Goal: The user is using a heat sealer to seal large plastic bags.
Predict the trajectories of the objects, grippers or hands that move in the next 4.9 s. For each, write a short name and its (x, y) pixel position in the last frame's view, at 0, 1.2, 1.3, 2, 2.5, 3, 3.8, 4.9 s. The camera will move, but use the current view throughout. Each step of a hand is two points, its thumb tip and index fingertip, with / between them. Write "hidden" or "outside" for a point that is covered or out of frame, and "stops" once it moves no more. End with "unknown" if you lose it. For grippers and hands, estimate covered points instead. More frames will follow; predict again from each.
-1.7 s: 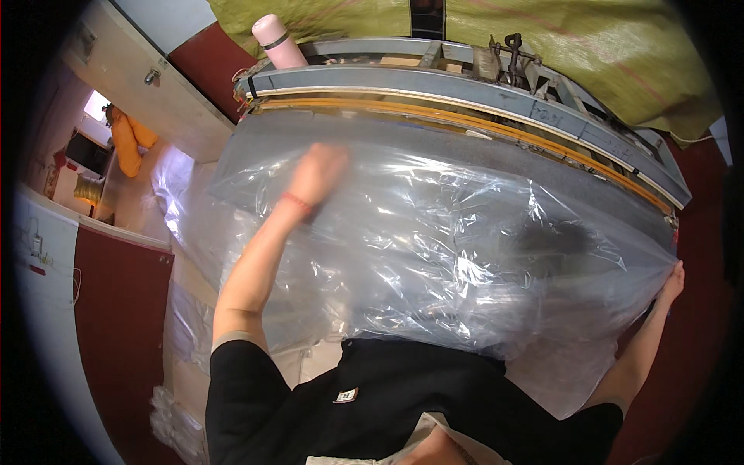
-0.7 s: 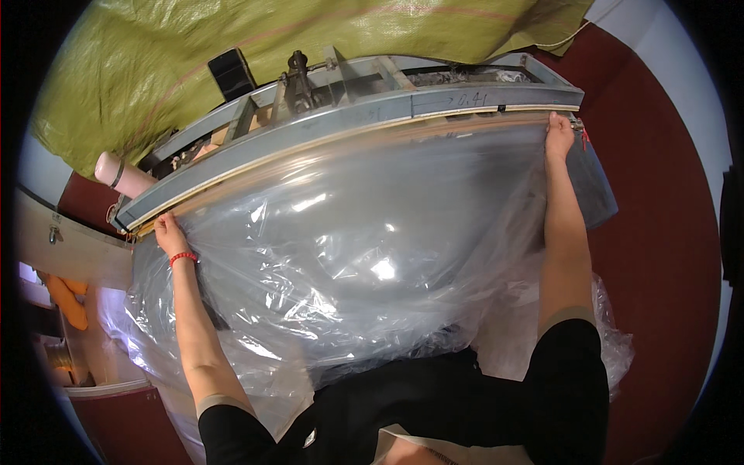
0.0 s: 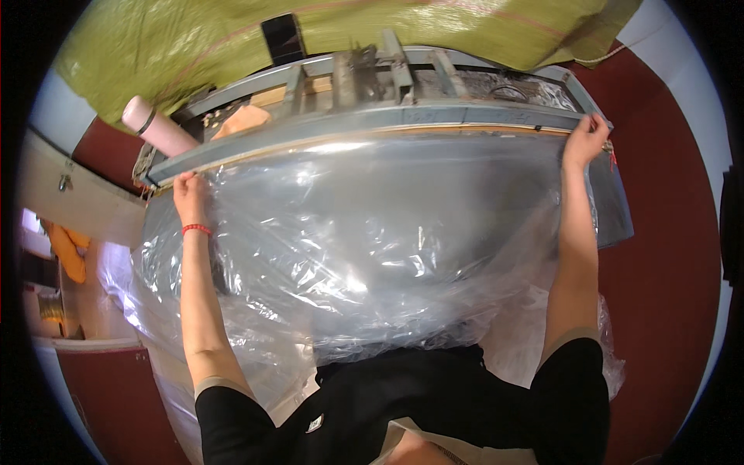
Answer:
large clear plastic bag film: (378, 244) (358, 287) (360, 284) (378, 267) (385, 245) (379, 240) (372, 294) (301, 297)
left hand: (195, 175)/(195, 175) (224, 242)/(221, 233) (225, 237)/(222, 232) (241, 182)/(235, 180) (198, 168)/(203, 172) (188, 175)/(194, 176) (295, 206)/(285, 212) (101, 271)/(90, 279)
right hand: (586, 116)/(594, 116) (580, 199)/(583, 205) (580, 199)/(583, 205) (593, 209)/(593, 215) (556, 132)/(555, 135) (558, 130)/(560, 132) (548, 298)/(556, 298) (606, 166)/(605, 165)

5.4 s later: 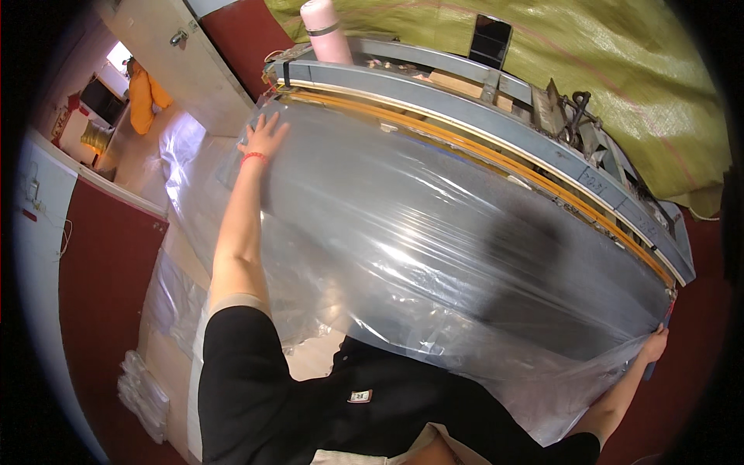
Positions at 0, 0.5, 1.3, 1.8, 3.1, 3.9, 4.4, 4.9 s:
large clear plastic bag film: (418, 262) (351, 250) (289, 270) (219, 309) (349, 251) (528, 339) (538, 337) (552, 334)
left hand: (289, 128)/(277, 115) (210, 194)/(212, 192) (168, 232)/(168, 231) (164, 296)/(163, 290) (216, 396)/(213, 387) (616, 279)/(607, 275) (587, 295)/(580, 290) (508, 286)/(500, 282)
right hand: (663, 323)/(662, 331) (681, 321)/(683, 329) (475, 176)/(475, 168) (256, 363)/(261, 354) (583, 259)/(579, 246) (557, 395)/(573, 375) (619, 293)/(613, 294) (651, 321)/(652, 328)

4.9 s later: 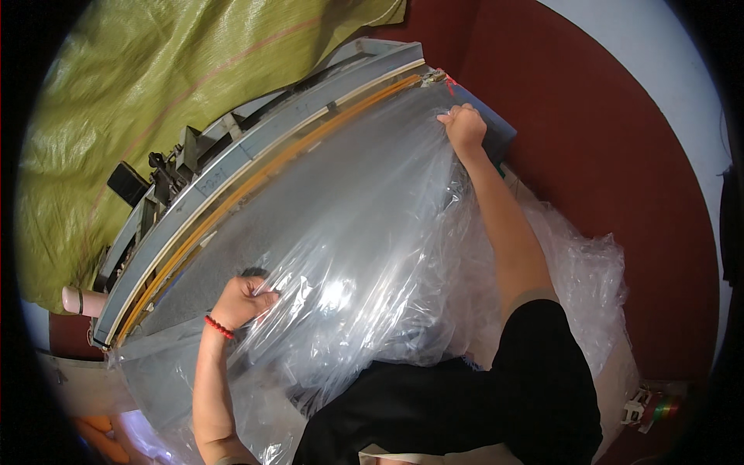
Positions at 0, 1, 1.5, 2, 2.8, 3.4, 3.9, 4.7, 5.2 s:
large clear plastic bag film: (360, 262) (248, 375) (325, 331) (308, 354) (281, 311) (279, 282) (265, 306) (245, 354) (307, 321)
left hand: (275, 297)/(270, 302) (140, 433)/(122, 429) (214, 399)/(196, 394) (210, 378)/(190, 370) (118, 328)/(127, 330) (132, 311)/(137, 319) (139, 319)/(138, 318) (115, 368)/(108, 365) (216, 369)/(191, 350)
right hand: (444, 115)/(454, 117) (455, 99)/(463, 99) (459, 99)/(467, 99) (473, 95)/(478, 95) (442, 85)/(444, 86) (398, 86)/(404, 89) (382, 73)/(395, 68) (361, 157)/(368, 157) (458, 140)/(462, 140)

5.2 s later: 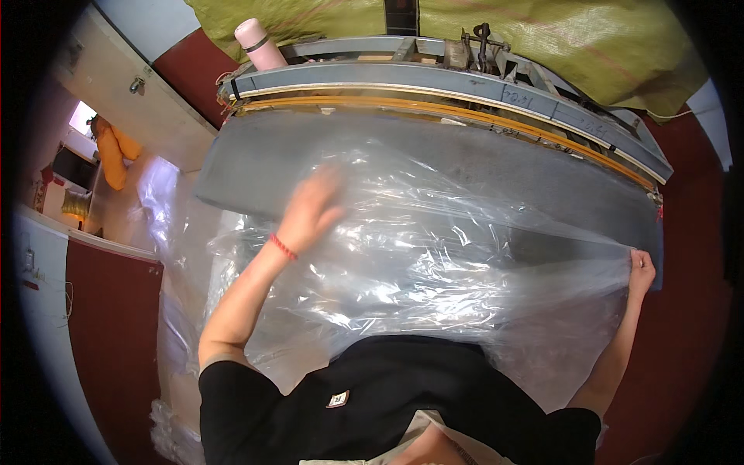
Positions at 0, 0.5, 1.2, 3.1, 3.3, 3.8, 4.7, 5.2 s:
large clear plastic bag film: (418, 250) (418, 251) (441, 242) (473, 273) (426, 233) (448, 246) (382, 288) (420, 244)
left hand: (344, 212)/(340, 176) (345, 203)/(338, 168) (302, 134)/(302, 136) (309, 268)/(315, 264) (224, 244)/(226, 240) (377, 195)/(376, 154) (353, 222)/(356, 206) (353, 324)/(356, 321)
right hand: (636, 252)/(637, 255) (638, 254)/(638, 256) (645, 227)/(642, 229) (641, 180)/(645, 169) (554, 106)/(547, 90) (501, 140)/(494, 134) (362, 192)/(367, 193) (517, 129)/(518, 116)

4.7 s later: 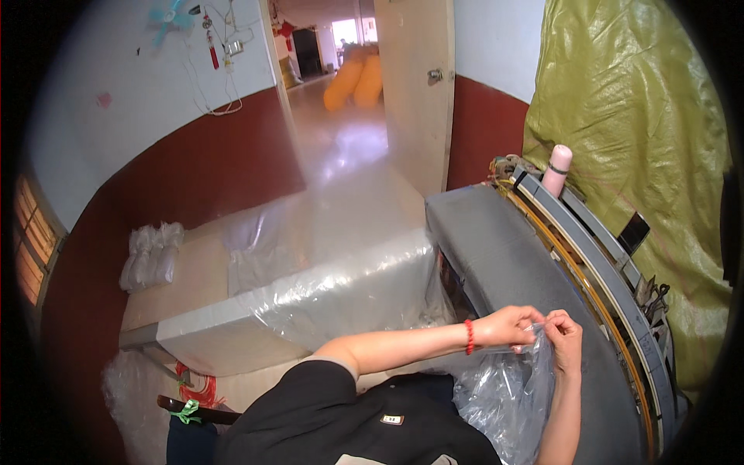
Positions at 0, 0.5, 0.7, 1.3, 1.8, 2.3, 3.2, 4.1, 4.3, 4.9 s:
large clear plastic bag film: (500, 384) (528, 382) (472, 384) (469, 394) (509, 309) (508, 347) (542, 430) (509, 388) (522, 387) (525, 386)
left hand: (536, 335)/(542, 329) (455, 387)/(454, 387) (361, 308)/(361, 306) (382, 369)/(389, 368) (445, 95)/(435, 87) (495, 219)/(499, 203) outside (477, 392)/(477, 392) (471, 289)/(477, 293) (524, 299)/(543, 282)
right hand: (547, 324)/(549, 327) (627, 364)/(634, 357) outside unknown

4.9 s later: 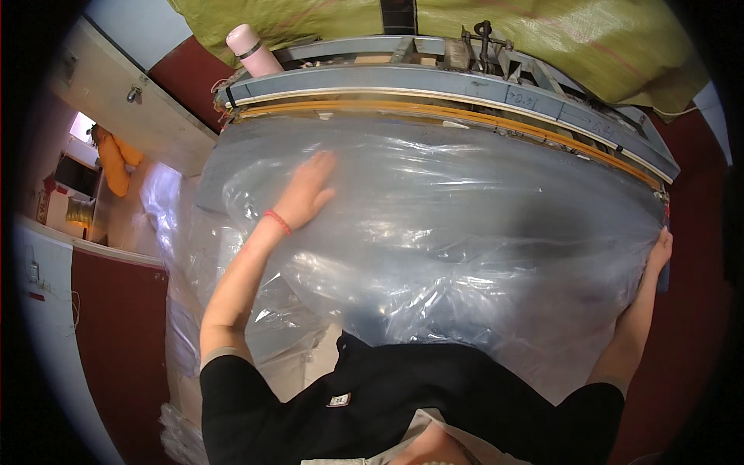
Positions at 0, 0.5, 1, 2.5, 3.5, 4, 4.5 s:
large clear plastic bag film: (436, 244) (446, 240) (446, 239) (469, 214) (386, 251) (423, 290) (419, 300)
left hand: (335, 188)/(336, 155) (331, 152)/(324, 137) (334, 133)/(328, 127) (291, 104)/(289, 113) (240, 198)/(238, 189) (260, 272)/(265, 271) (303, 321)/(309, 304)
right hand: (666, 228)/(663, 233) (667, 233)/(662, 239) (667, 233)/(662, 237) (641, 173)/(642, 180) (358, 157)/(366, 150) (670, 270)/(669, 276) (683, 308)/(680, 317)

